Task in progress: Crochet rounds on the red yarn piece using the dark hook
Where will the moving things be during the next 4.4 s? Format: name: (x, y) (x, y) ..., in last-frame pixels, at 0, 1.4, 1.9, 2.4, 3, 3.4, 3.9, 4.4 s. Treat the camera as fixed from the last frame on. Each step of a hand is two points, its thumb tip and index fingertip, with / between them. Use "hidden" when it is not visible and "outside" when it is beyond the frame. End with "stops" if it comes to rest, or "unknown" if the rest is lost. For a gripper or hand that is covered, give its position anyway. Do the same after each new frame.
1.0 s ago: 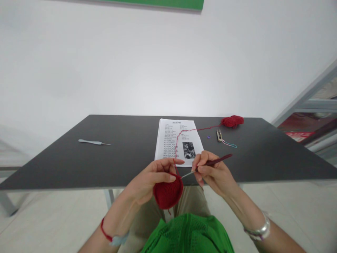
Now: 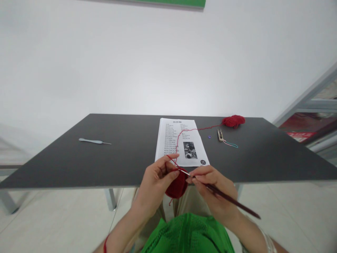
red crocheted round piece: (177, 185) (180, 184) (173, 185) (168, 192) (177, 184) (177, 187) (178, 187) (178, 182)
dark brown crochet hook: (220, 193) (209, 190) (215, 175) (216, 171) (208, 168) (216, 178) (202, 201) (203, 207)
left hand: (181, 171)/(180, 157) (187, 173)/(181, 153) (180, 173)/(181, 155) (176, 180)/(183, 164) (184, 172)/(181, 158) (182, 170)/(179, 158) (182, 174)/(181, 160) (181, 171)/(180, 155)
right hand: (195, 182)/(195, 187) (190, 178)/(190, 179) (194, 173)/(198, 175) (199, 177)/(204, 176) (195, 167)/(200, 168) (197, 175)/(199, 178) (188, 185)/(180, 188) (188, 192)/(179, 191)

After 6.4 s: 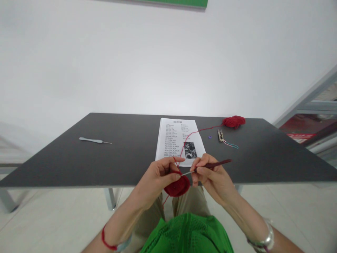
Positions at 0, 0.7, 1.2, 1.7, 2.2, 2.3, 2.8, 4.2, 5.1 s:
dark brown crochet hook: (206, 167) (221, 186) (213, 202) (198, 204) (222, 204) (222, 182) (201, 199) (210, 170) (204, 200)
left hand: (183, 176)/(184, 163) (182, 175)/(181, 162) (181, 173)/(180, 161) (186, 174)/(183, 159) (178, 172)/(182, 156) (180, 173)/(181, 156) (186, 175)/(184, 158) (183, 173)/(180, 162) (184, 175)/(180, 160)
right hand: (197, 170)/(201, 170) (197, 181)/(199, 184) (193, 185)/(189, 189) (188, 188)/(179, 193) (198, 186)/(196, 193) (198, 179)/(200, 184) (189, 184)/(186, 187) (197, 171)/(201, 171) (188, 183)/(183, 188)

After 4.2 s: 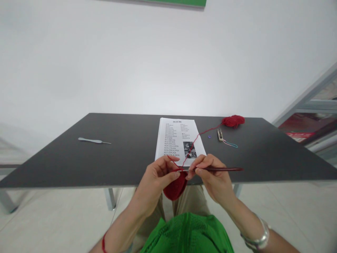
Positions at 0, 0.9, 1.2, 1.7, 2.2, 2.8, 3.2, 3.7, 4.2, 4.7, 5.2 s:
dark brown crochet hook: (210, 169) (203, 199) (196, 205) (218, 178) (201, 201) (223, 180) (206, 163) (213, 170) (217, 178) (219, 199) (216, 191)
right hand: (197, 170)/(201, 170) (187, 183)/(183, 187) (187, 187)/(182, 190) (197, 173)/(199, 177) (186, 185)/(184, 186) (202, 181)/(204, 184) (198, 166)/(203, 167) (199, 170)/(204, 171) (198, 175)/(202, 176) (195, 180)/(194, 186) (194, 179)/(194, 184)

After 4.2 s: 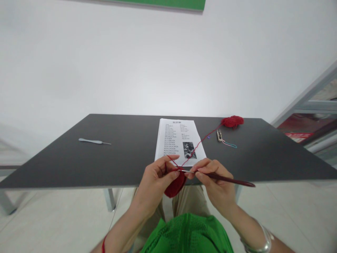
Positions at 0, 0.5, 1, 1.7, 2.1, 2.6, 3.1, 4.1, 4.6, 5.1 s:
red crocheted round piece: (175, 183) (178, 182) (177, 183) (178, 189) (178, 179) (178, 179) (178, 180) (171, 189) (167, 196) (176, 186)
dark brown crochet hook: (216, 177) (217, 198) (215, 190) (204, 197) (207, 203) (219, 184) (215, 172) (221, 185) (218, 174) (211, 173)
left hand: (182, 171)/(179, 158) (178, 172)/(178, 160) (178, 171)/(178, 159) (185, 173)/(183, 158) (180, 168)/(179, 151) (177, 173)/(183, 160) (176, 174)/(182, 164) (181, 177)/(182, 160) (178, 188)/(185, 173) (184, 175)/(182, 160)
right hand: (197, 175)/(201, 176) (195, 180)/(193, 186) (194, 179)/(193, 184) (188, 182)/(182, 190) (190, 183)/(182, 184) (198, 177)/(198, 184) (198, 170)/(202, 174) (200, 183)/(200, 184) (202, 181)/(206, 179) (199, 172)/(202, 173)

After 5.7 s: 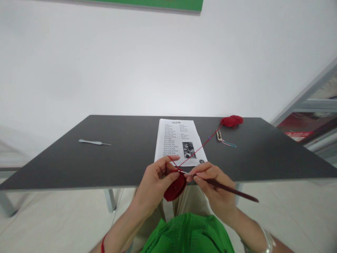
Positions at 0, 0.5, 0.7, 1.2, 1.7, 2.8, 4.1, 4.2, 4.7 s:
red crocheted round piece: (175, 186) (178, 186) (176, 191) (178, 178) (176, 177) (173, 188) (179, 184) (180, 185) (184, 194)
dark brown crochet hook: (217, 185) (205, 198) (202, 204) (219, 179) (222, 190) (224, 184) (213, 167) (218, 169) (246, 205)
left hand: (182, 173)/(180, 160) (186, 177)/(184, 160) (188, 177)/(186, 162) (179, 172)/(184, 158) (176, 174)/(182, 176) (183, 179)/(185, 163) (189, 174)/(187, 159) (190, 174)/(187, 158) (195, 181)/(190, 162)
right hand: (196, 178)/(198, 182) (187, 184)/(183, 188) (187, 186)/(179, 190) (199, 175)/(201, 178) (200, 181)/(200, 186) (203, 182)/(206, 183) (200, 164)/(205, 166) (204, 166)/(208, 168) (212, 189)/(220, 197)

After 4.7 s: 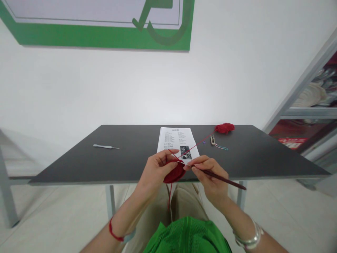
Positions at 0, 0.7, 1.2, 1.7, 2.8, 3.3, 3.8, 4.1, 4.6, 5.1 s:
red crocheted round piece: (174, 173) (173, 153) (168, 136) (169, 133) (171, 139) (166, 138) (163, 141) (170, 139) stops
dark brown crochet hook: (213, 175) (199, 158) (185, 140) (189, 129) (184, 139) (191, 128) (189, 128) (186, 128) (187, 135) (189, 135)
left hand: (182, 163)/(180, 152) (177, 144)/(176, 137) (175, 129)/(175, 124) (172, 126)/(171, 119) (175, 130)/(175, 125) (172, 132)/(174, 124) (169, 136)/(175, 130) (174, 133)/(175, 126) stops
right hand: (193, 168)/(196, 171) (186, 150)/(184, 152) (176, 135)/(173, 139) (179, 129)/(180, 129) (177, 133)/(175, 134) (181, 130)/(183, 129) (181, 131)/(184, 131) (180, 128)/(183, 130) (177, 135)/(177, 132) (178, 136)/(179, 133)

